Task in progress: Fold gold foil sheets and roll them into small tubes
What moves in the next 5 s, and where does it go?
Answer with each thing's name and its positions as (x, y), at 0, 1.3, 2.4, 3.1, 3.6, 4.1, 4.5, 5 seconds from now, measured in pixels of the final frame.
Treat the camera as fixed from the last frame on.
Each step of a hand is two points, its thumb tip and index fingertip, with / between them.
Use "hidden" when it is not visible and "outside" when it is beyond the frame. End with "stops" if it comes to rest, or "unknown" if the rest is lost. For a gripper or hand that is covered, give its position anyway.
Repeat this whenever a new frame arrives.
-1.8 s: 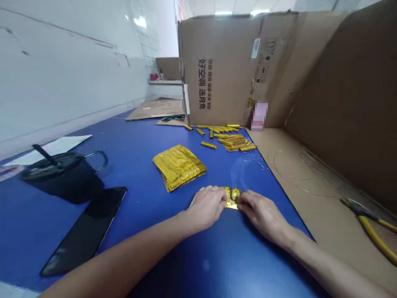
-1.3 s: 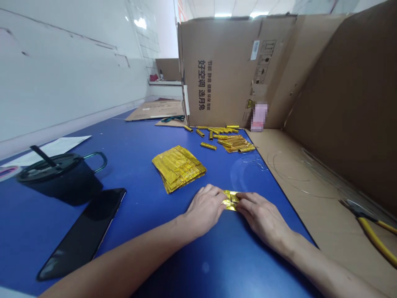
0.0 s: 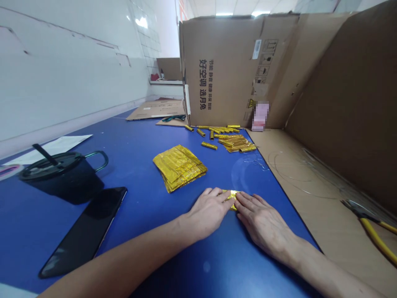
left hand: (226, 208)/(237, 201) (230, 238)/(235, 199) (230, 251)/(240, 208) unknown
right hand: (242, 214)/(231, 203) (241, 205)/(236, 207) (242, 204)/(237, 208) (244, 204)/(236, 204) (250, 215)/(238, 210) (248, 221)/(232, 206) (250, 220)/(235, 208) (250, 221)/(236, 210)

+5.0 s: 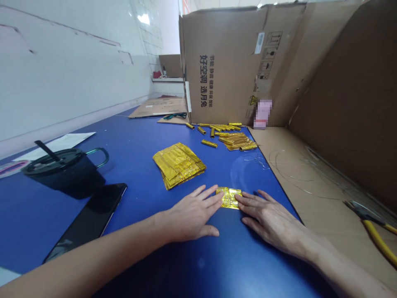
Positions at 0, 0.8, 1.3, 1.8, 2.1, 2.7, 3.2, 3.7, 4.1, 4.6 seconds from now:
gold foil sheet: (229, 198) (233, 196) (230, 200) (230, 203) (231, 207) (237, 204) (240, 223) (243, 225) (246, 220) (243, 211)
left hand: (220, 235)/(225, 204) (222, 201)/(225, 200) (219, 193)/(222, 196) (225, 198)/(223, 199) (225, 205)/(222, 205) (226, 204)/(226, 208) (233, 219)/(234, 226) (234, 225)/(233, 230) (229, 225)/(239, 224) (231, 214)/(233, 207)
right hand: (246, 219)/(232, 209) (244, 210)/(236, 209) (244, 197)/(236, 200) (242, 199)/(238, 204) (242, 200)/(236, 203) (248, 196)/(242, 202) (248, 203)/(248, 216) (244, 199)/(244, 210) (248, 196)/(248, 205) (251, 196)/(248, 203)

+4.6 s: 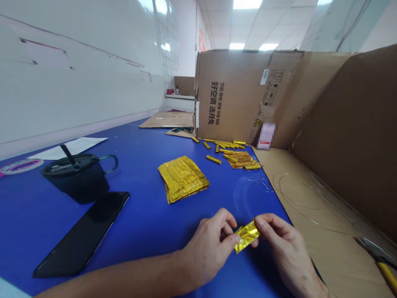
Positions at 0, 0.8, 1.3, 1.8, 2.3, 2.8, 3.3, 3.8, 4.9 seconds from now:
gold foil sheet: (247, 236) (243, 245) (246, 242) (248, 237) (242, 229) (244, 243) (246, 252) (239, 241) (238, 239)
left hand: (235, 237)/(237, 230) (234, 236)/(236, 244) (232, 248)/(242, 248) (246, 264)/(250, 254) (228, 221)/(235, 225) (231, 239)/(244, 231) (234, 238)/(242, 241) (225, 229)/(231, 234) (231, 233)/(234, 235)
right hand: (257, 220)/(253, 227) (254, 228)/(246, 226) (251, 223)/(248, 229) (253, 221)/(249, 225) (255, 226)/(251, 221) (247, 232)/(246, 249) (242, 237)/(245, 250) (240, 244)/(239, 242) (243, 236)/(238, 228)

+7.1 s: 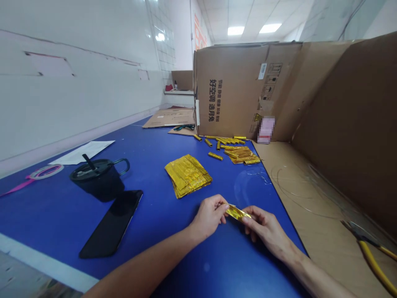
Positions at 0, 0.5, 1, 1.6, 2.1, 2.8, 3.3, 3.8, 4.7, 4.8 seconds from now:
gold foil sheet: (236, 214) (238, 214) (236, 214) (236, 215) (237, 215) (237, 215) (235, 228) (237, 226) (238, 222) (238, 222)
left hand: (228, 206)/(229, 210) (228, 207)/(229, 210) (236, 209)/(231, 210) (239, 214)/(233, 212) (238, 209)/(231, 213) (235, 204)/(234, 212) (233, 228)/(230, 233) (230, 227)/(235, 232) stops

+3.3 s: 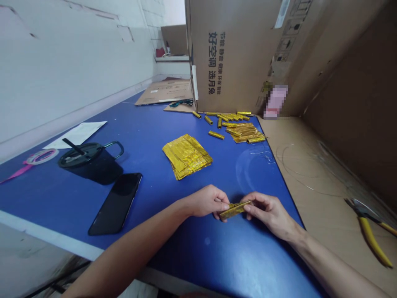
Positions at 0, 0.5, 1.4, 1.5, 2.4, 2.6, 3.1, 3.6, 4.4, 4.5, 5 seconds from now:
gold foil sheet: (235, 209) (238, 207) (239, 203) (238, 203) (238, 203) (235, 202) (235, 198) (232, 200) (231, 202) (231, 203) (236, 194)
left hand: (234, 209)/(230, 213) (230, 208)/(235, 212) (229, 207)/(232, 211) (228, 207)/(232, 212) (232, 203)/(232, 210) (228, 198)/(233, 201) (229, 198)/(227, 199) (226, 202)/(226, 201) (221, 216)/(229, 199) (222, 221)/(229, 199) (245, 237)/(238, 198)
right hand: (245, 205)/(242, 207) (246, 200)/(244, 204) (248, 198)/(246, 196) (248, 197)/(247, 196) (247, 196)/(243, 194) (245, 199)/(240, 199) (247, 204)/(237, 201) (246, 213)/(237, 211) (241, 232)/(233, 211) (242, 234)/(233, 212) (248, 219)/(237, 198)

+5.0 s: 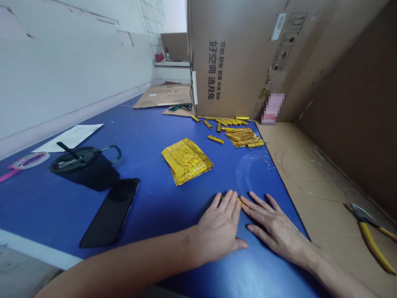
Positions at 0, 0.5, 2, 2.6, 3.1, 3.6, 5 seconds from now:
gold foil sheet: (238, 200) (235, 202) (233, 196) (236, 195) (240, 191) (234, 194) (237, 200)
left hand: (248, 246)/(240, 204) (236, 247)/(233, 203) (261, 255)/(255, 202) unknown
right hand: (251, 226)/(239, 204) (251, 227)/(241, 206) (240, 234)/(241, 205) (247, 212)/(243, 189) (230, 220)/(230, 192) (237, 212)/(237, 185) (246, 204)/(241, 205)

